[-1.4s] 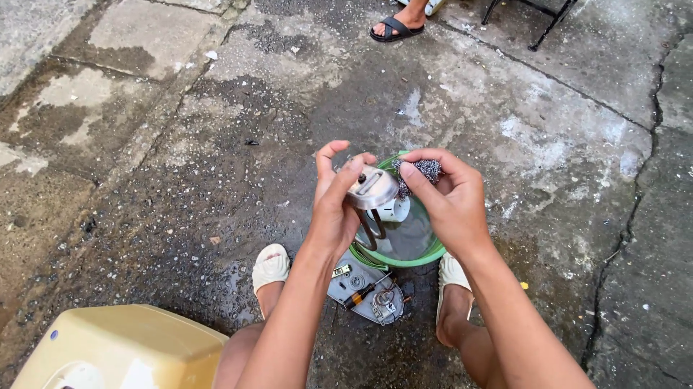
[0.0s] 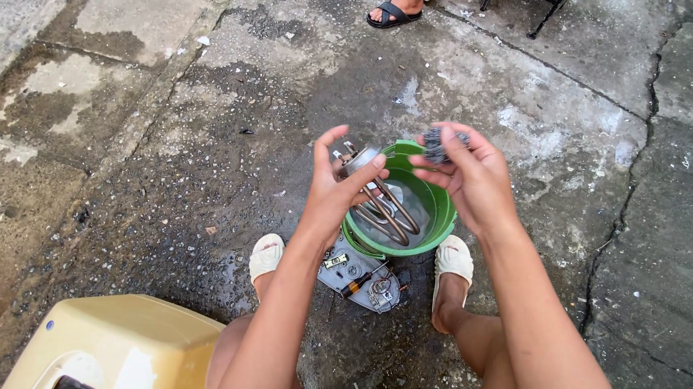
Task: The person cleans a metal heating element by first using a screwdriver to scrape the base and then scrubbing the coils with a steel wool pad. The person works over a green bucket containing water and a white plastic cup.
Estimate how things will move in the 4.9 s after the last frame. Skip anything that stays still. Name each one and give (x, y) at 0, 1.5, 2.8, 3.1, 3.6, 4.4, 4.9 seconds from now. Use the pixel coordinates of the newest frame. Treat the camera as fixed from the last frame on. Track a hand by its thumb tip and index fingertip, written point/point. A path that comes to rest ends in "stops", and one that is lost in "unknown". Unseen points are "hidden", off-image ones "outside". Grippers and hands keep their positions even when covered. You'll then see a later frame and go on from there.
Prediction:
metal heating element: (377, 197) (282, 215) (300, 211) (297, 208) (307, 204) (317, 208) (327, 208)
screwdriver with black and orange handle: (355, 285) (355, 285) (355, 285) (355, 285) (360, 287) (378, 284) (373, 274)
left hand: (383, 160)/(345, 129) (283, 209)/(257, 207) (305, 209)/(278, 203) (303, 204)/(278, 202) (314, 198)/(286, 199) (321, 199)/(292, 199) (334, 200)/(304, 200)
right hand: (448, 130)/(435, 123) (403, 308)/(398, 304) (431, 260)/(428, 250) (400, 291)/(396, 281) (393, 291)/(398, 290) (416, 311)/(413, 304) (403, 304)/(409, 314)

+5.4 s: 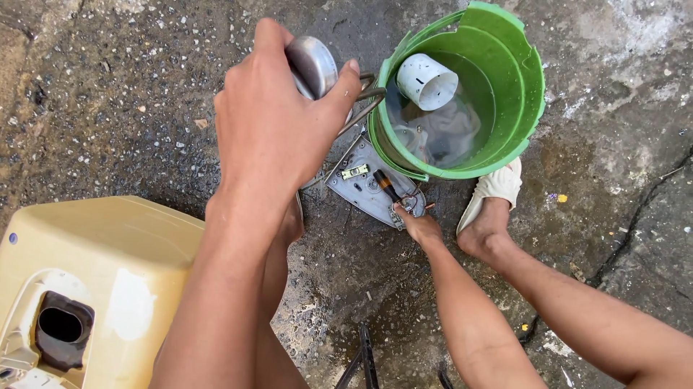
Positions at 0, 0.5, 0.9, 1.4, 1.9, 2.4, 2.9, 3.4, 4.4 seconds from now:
metal heating element: (336, 84) (351, 82) (351, 88) (350, 82) (448, 0) (501, 32) (516, 1) (489, 15) outside
long thin metal drill bit: hidden (404, 233) (405, 230) (415, 237) (465, 205) (489, 53) (677, 58) (584, 37) (502, 22)
left hand: (349, 68)/(292, 64) (365, 72)/(311, 61) (364, 79)/(311, 73) (361, 59)/(304, 55) outside/(325, 8) outside/(390, 26) outside outside (463, 71)/(431, 25)
right hand: (396, 206)/(420, 228) (402, 226)/(396, 224) (404, 209)/(398, 225) (406, 215)/(402, 238) (465, 228)/(456, 191) (526, 135)/(476, 125) (663, 149)/(554, 124) (569, 118)/(473, 146) (517, 114)/(482, 150)

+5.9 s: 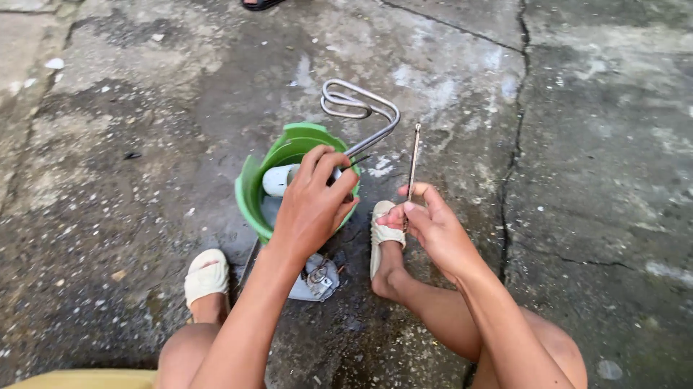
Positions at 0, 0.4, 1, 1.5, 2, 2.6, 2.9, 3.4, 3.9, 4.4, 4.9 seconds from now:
metal heating element: (368, 128) (439, 142) (431, 135) (399, 131) (397, 112) (402, 106) (405, 103) (406, 99) stops
long thin metal drill bit: (413, 173) (499, 163) (488, 152) (464, 136) (440, 153) (415, 171) (404, 177) (417, 172) (405, 176) (405, 167) (401, 175)
left hand: (353, 198)/(345, 187) (406, 202)/(395, 207) (375, 144)/(356, 131) (364, 160)/(362, 157) (374, 140)/(364, 143) (382, 132)/(370, 135) (386, 131)/(373, 136) (382, 128)/(371, 132) (378, 130)/(367, 135) (373, 129)/(361, 133) (381, 127)/(367, 128)
right hand: (409, 205)/(400, 190) (487, 151)/(467, 159) (480, 142)/(461, 145) (431, 151)/(445, 140) (441, 195)/(425, 178) (422, 197)/(408, 203) (418, 199)/(404, 213) (423, 197)/(404, 211) (406, 196)/(397, 221) (408, 195)/(391, 214) (399, 194)/(389, 218)

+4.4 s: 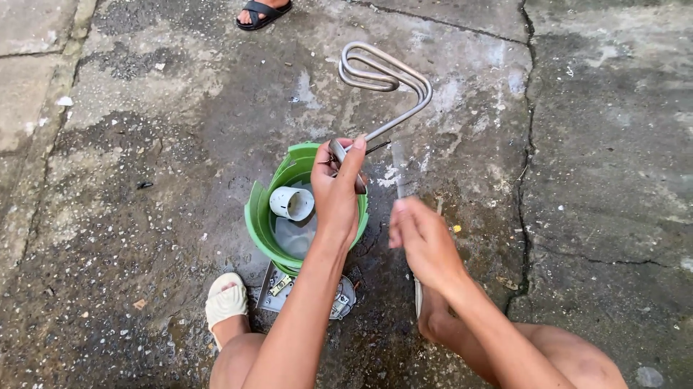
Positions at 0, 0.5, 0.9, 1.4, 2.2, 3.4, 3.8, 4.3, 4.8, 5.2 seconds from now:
metal heating element: (388, 108) (392, 106) (393, 101) (394, 97) (384, 96) (364, 97) (362, 113) (359, 121) (365, 115) (373, 96)
long thin metal drill bit: (402, 178) (399, 186) (401, 184) (404, 183) (538, 221) (401, 177) (388, 193) (387, 199) (382, 186) (386, 190)
left hand: (363, 142)/(353, 146) (371, 140)/(358, 141) (375, 142)/(355, 140) (375, 144)/(350, 134) (357, 144)/(342, 135) (335, 134)/(326, 139) (304, 130)/(329, 150) (304, 130)/(332, 149) (314, 130)/(329, 144) (328, 142)/(334, 132)
right hand: (407, 207)/(392, 228) (398, 206)/(391, 231) (464, 220)/(434, 238) (407, 206)/(394, 231) (440, 218)/(429, 219) (401, 207)/(388, 234) (398, 207)/(390, 232) (385, 221)/(387, 243) (386, 212)/(375, 238) (391, 218)/(382, 241)

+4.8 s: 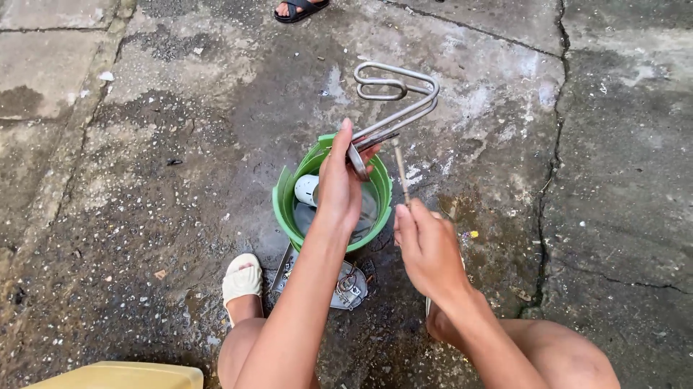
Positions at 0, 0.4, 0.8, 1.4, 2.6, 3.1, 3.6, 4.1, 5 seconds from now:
metal heating element: (394, 112) (405, 94) (423, 103) (410, 112) (395, 130) (394, 131) (391, 131) (397, 134) (395, 124)
long thin metal drill bit: (404, 182) (408, 185) (403, 192) hidden (381, 177) (419, 192) (472, 212) (549, 242) (417, 189)
left hand: (345, 123)/(357, 138) (358, 133)/(364, 126) (361, 139)/(371, 133) (349, 130)/(371, 139) (339, 121)/(366, 148) (337, 121)/(363, 150) (342, 123)/(366, 148) (343, 122)/(366, 146) (339, 132)/(358, 152)
right hand: (406, 207)/(392, 231) (411, 213)/(399, 235) (407, 217)/(404, 240) (419, 221)/(407, 238) (383, 201)/(385, 223) (398, 198)/(384, 221) (474, 196)/(436, 209) (485, 207)/(443, 215) (428, 210)/(404, 215)

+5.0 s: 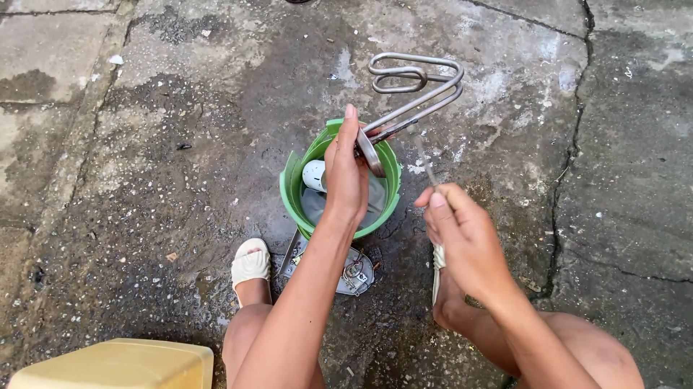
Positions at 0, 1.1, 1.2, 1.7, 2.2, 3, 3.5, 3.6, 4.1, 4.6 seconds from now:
metal heating element: (409, 106) (352, 105) (346, 106) (334, 114) (335, 146) (363, 184) (366, 169) (368, 168) (369, 162) (360, 163)
long thin metal drill bit: (430, 175) (407, 180) (402, 184) (403, 183) (436, 139) (467, 185) (408, 164) (409, 162) (410, 162) (394, 168)
left hand: (349, 114)/(369, 135) (280, 126)/(316, 140) (278, 127)/(319, 143) (280, 131)/(307, 149) (286, 119)/(305, 146) (312, 155)/(337, 159) (322, 150)/(337, 149) (322, 152)/(335, 153) (315, 152)/(332, 153) (313, 154)/(329, 150)
right hand: (441, 197)/(416, 203) (370, 165)/(384, 167) (365, 168)/(382, 169) (365, 152)/(375, 160) (434, 105)/(407, 122) (622, 201)/(510, 177) (481, 118)/(441, 172) (493, 129)/(451, 180) (495, 138)/(453, 184) (464, 131)/(429, 181)

